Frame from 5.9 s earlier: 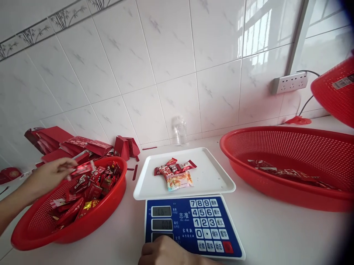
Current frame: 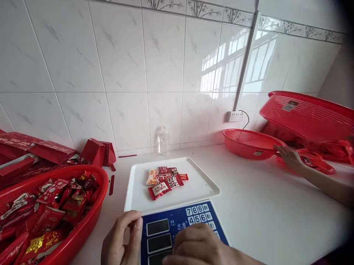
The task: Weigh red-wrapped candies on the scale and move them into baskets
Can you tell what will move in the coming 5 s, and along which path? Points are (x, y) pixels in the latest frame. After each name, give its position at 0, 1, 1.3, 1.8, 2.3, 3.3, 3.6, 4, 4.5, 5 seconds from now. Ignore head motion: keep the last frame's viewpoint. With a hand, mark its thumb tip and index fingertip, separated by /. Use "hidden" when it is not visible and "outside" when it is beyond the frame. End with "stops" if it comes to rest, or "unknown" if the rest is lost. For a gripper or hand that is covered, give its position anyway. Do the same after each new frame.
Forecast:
small red and yellow candy: (184, 177) (194, 171) hidden hidden hidden hidden hidden hidden hidden hidden
dark red packet with white characters: (173, 181) (173, 181) (173, 181) (167, 181) (185, 177) (228, 177) stops
orange and white candy packet: (153, 177) (153, 177) (153, 177) (153, 177) (153, 177) (153, 177) (145, 181) (153, 181) (185, 156) hidden
small dark red candies: (167, 171) (167, 171) (167, 171) (167, 171) (167, 171) (167, 171) (153, 170) (170, 191) (193, 165) hidden
left hand: (138, 221)/(139, 214) (141, 222)/(146, 217) (144, 223)/(149, 219) (135, 214)/(138, 207) (139, 216)/(142, 210) (141, 219)/(145, 214) (144, 223)/(149, 218) (144, 219)/(149, 216) (144, 220)/(148, 217) (146, 227)/(153, 224)

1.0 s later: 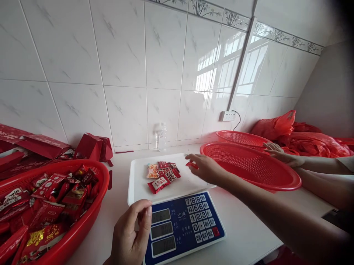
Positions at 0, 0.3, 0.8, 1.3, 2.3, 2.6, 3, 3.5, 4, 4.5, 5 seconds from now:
dark red packet with white characters: (171, 175) (171, 175) (168, 175) (185, 170) (226, 169) stops
orange and white candy packet: (153, 171) (153, 171) (153, 171) (153, 171) (153, 171) (146, 175) (153, 174) (184, 151) hidden hidden hidden
small dark red candies: (166, 165) (166, 165) (166, 165) (166, 165) (166, 165) (154, 164) (170, 184) (191, 160) hidden hidden hidden
left hand: (147, 210)/(152, 206) (150, 211)/(155, 207) (141, 203)/(143, 197) (144, 205)/(148, 199) (147, 208)/(151, 202) (150, 211)/(155, 206) (150, 208)/(155, 205) (149, 209)/(154, 206) (153, 215)/(160, 211) (148, 208)/(155, 207) (152, 213)/(159, 211)
right hand: (191, 166)/(186, 159) (209, 156)/(207, 152) (166, 183)/(160, 166) (183, 168)/(177, 160) (152, 171)/(156, 160) (141, 184)/(142, 170) (150, 174)/(152, 175) (181, 143)/(186, 151) (208, 153)/(213, 161) (158, 189)/(146, 181) (212, 153)/(206, 150)

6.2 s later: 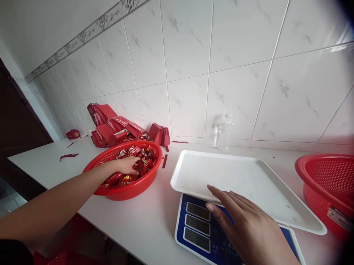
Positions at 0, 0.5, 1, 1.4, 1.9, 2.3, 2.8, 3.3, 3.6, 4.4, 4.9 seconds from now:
flat red rectangular packet: hidden hidden hidden (157, 152) (201, 179) stops
small orange-red candy: hidden hidden hidden (157, 139) (214, 161) (214, 161) (214, 161) (214, 161) (214, 161) (214, 161) hidden
handful of red-wrapped candies: hidden hidden hidden hidden hidden hidden hidden hidden (141, 149) (171, 146) (207, 175)
right hand: (215, 203)/(210, 188) (225, 193)/(220, 183) (225, 191)/(222, 183) (224, 189)/(221, 183) (227, 189)/(221, 183) (224, 190)/(219, 185) (221, 191)/(216, 186) (223, 191)/(217, 187) (222, 190)/(217, 187) (236, 181)/(230, 178) (243, 180)/(238, 172)

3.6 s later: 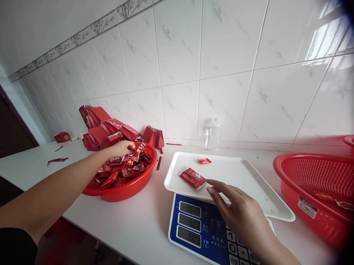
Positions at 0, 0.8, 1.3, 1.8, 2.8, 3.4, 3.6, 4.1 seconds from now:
handful of red-wrapped candies: (136, 152) (165, 148) (198, 175) (213, 177) (229, 184) (225, 180) (225, 180) (218, 175)
left hand: (134, 154)/(134, 152) (166, 146)/(166, 144) (212, 182)/(208, 162) (225, 177)/(218, 162) (237, 187)/(232, 173) (218, 162)/(216, 161) (219, 168)/(220, 172) (184, 156)/(184, 152)
right hand: (211, 187)/(206, 185) (223, 179)/(218, 177) (230, 178)/(225, 171) (239, 185)/(232, 177) (241, 173)/(233, 167) (241, 171)/(236, 167) (235, 174)/(228, 170) (228, 186)/(219, 178)

